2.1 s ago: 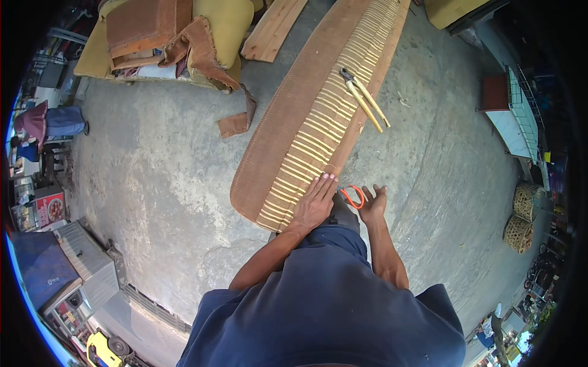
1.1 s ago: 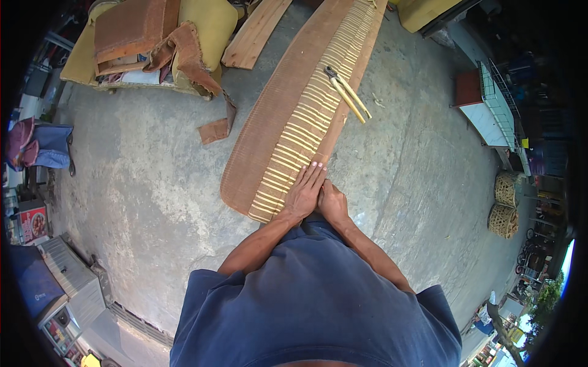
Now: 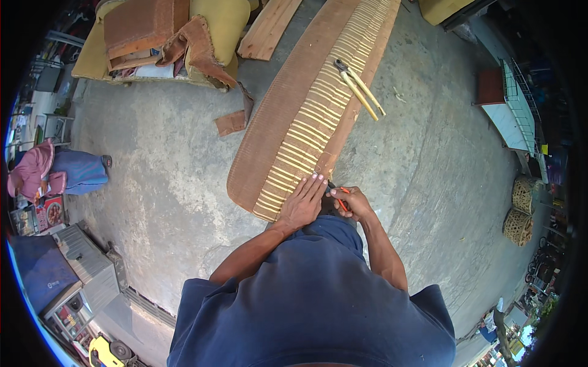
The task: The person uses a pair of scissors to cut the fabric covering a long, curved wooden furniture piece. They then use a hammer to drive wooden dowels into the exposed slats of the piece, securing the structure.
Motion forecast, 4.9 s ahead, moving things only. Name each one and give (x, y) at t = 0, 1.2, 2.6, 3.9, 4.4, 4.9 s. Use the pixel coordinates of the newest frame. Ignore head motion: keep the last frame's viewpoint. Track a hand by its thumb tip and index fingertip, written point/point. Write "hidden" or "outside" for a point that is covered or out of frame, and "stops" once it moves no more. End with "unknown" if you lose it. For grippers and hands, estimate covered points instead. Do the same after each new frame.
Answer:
orange-handled scissors: (337, 192) (338, 190) (339, 193) (337, 191) (336, 198) (315, 114)
right hand: (334, 192)/(331, 198) (355, 177)/(342, 181) (339, 186)/(334, 186) (331, 191)/(331, 195) (333, 196)/(339, 197) (328, 119)/(340, 108)

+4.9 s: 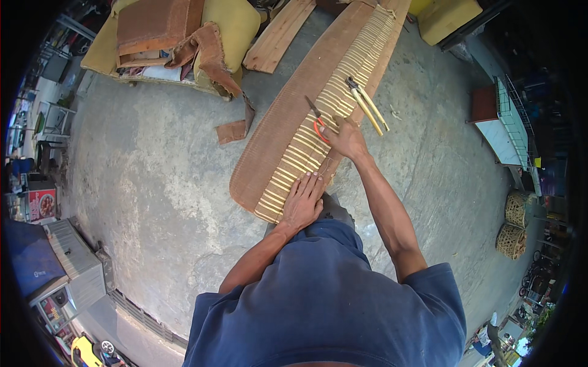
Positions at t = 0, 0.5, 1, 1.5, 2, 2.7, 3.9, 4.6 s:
pincers with pale yellow handles: (366, 103) (369, 119) (342, 182) (326, 173) (342, 185) (343, 174) (346, 191) (340, 179)
left hand: (321, 201)/(320, 177) (313, 179)/(311, 160) (315, 127)/(312, 113) (315, 125)/(311, 111) (315, 125)/(311, 112) (312, 124)/(308, 112) stops
right hand: (330, 127)/(341, 117) (367, 128)/(376, 122) (356, 191)/(360, 187) (332, 178)/(349, 178) (348, 191)/(366, 195) (356, 181)/(363, 176) (356, 199)/(355, 192) (345, 181)/(357, 182)

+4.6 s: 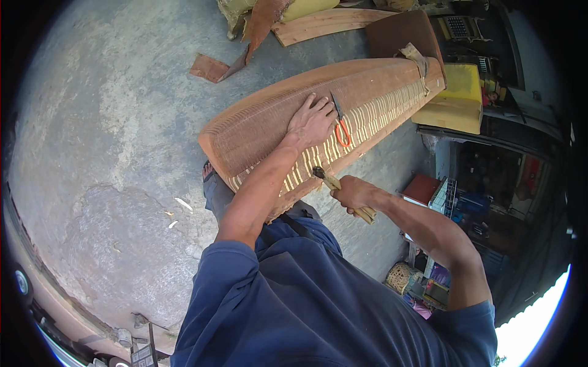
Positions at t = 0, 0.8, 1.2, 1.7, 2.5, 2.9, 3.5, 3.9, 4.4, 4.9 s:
pincers with pale yellow handles: (342, 192) (352, 177) (350, 180) (330, 189) (354, 178) (340, 190) (341, 189) (351, 184) (340, 190) (351, 177)
left hand: (332, 123)/(333, 110) (331, 121)/(333, 109) (331, 121)/(332, 111) (326, 122)/(328, 110) (323, 158)/(329, 125) (321, 158)/(328, 126) (318, 159)/(318, 153) (323, 165)/(321, 151) (315, 163)/(312, 152) (316, 163)/(317, 155)
right hand: (334, 194)/(343, 200) (354, 182)/(354, 182) (339, 183)/(349, 186) (325, 193)/(329, 191) (348, 181)/(351, 180) (333, 185)/(338, 190) (337, 191)/(335, 186) (350, 188)/(346, 182) (336, 191)/(334, 183) (351, 179)/(346, 174)

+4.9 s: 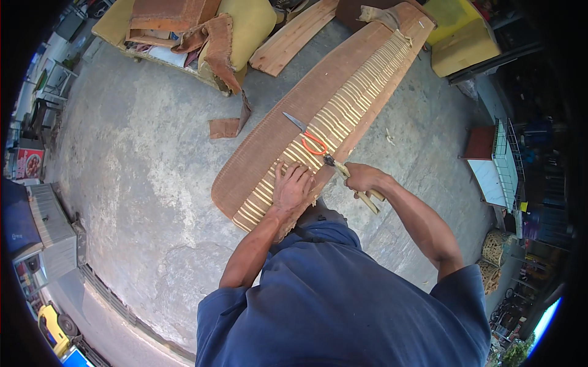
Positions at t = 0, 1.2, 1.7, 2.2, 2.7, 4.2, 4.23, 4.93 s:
pincers with pale yellow handles: (353, 180) (364, 165) (362, 158) (366, 176) (354, 165) (353, 169) (353, 171) (345, 185)
left hand: (312, 180)/(310, 173) (320, 171)/(316, 168) (321, 171)/(317, 166) (321, 166)/(318, 164) (325, 167)/(321, 162) (317, 168)/(313, 164) (316, 167)/(312, 164) (307, 175)/(305, 173)
right hand: (351, 183)/(349, 179) (361, 167)/(362, 164) (355, 161)/(363, 164) (364, 177)/(362, 174) (361, 173)/(359, 166) (350, 177)/(351, 174) (350, 178)/(349, 172) (344, 194)/(335, 168)

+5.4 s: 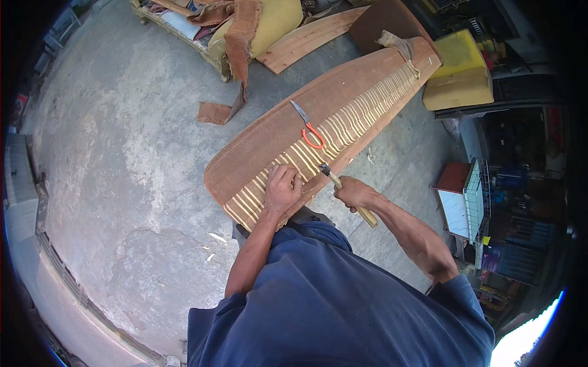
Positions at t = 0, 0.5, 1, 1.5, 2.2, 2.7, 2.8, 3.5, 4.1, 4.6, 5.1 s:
pincers with pale yellow handles: (345, 192) (345, 190) (346, 186) (337, 194) (347, 181) (348, 186) (350, 198) (359, 165) (350, 190) (337, 189) (331, 198)
right hand: (337, 194)/(341, 190) (336, 194)/(335, 188) (335, 185)/(339, 185) (334, 194)/(339, 189) (335, 182)/(341, 182) (335, 187)/(345, 189) (338, 195)/(346, 196) (349, 175)/(347, 161) (348, 199)/(349, 195) (331, 204)/(336, 197) (327, 210)/(332, 207)

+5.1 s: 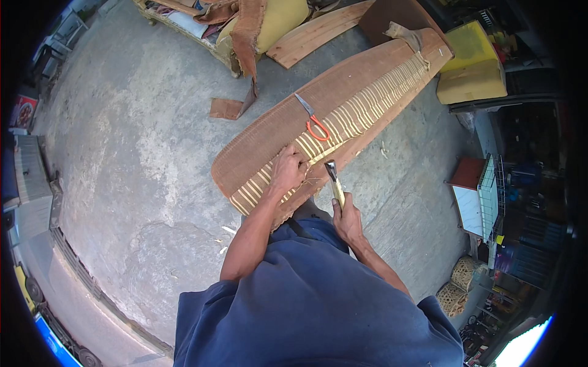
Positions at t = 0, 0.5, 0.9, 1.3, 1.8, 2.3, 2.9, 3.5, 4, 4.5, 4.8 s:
orange-handled scissors: (312, 118) (312, 118) (312, 118) (312, 118) (312, 118) (312, 118) (312, 118) (312, 118) (328, 108) (370, 158) (364, 159)
pincers with pale yellow handles: (338, 191) (334, 193) (329, 189) (339, 178) (349, 171) (344, 174) (366, 175) (388, 90) stops
left hand: (306, 164)/(304, 159) (305, 165)/(305, 161) (306, 165)/(306, 162) (305, 161)/(305, 159) (302, 162)/(301, 158) (303, 161)/(303, 157) (341, 152)/(338, 133) (330, 164)/(322, 152) (338, 159)/(332, 143) (329, 139)/(325, 136) (335, 147)/(330, 144)
right hand: (333, 203)/(339, 200) (331, 202)/(337, 200) (329, 200)/(334, 196) (334, 190)/(340, 191) (343, 181)/(348, 182) (339, 181)/(344, 183) (361, 177)/(359, 181) (356, 94)/(361, 83) (320, 122)/(323, 109) (366, 159)/(360, 162) (360, 159)/(357, 164)

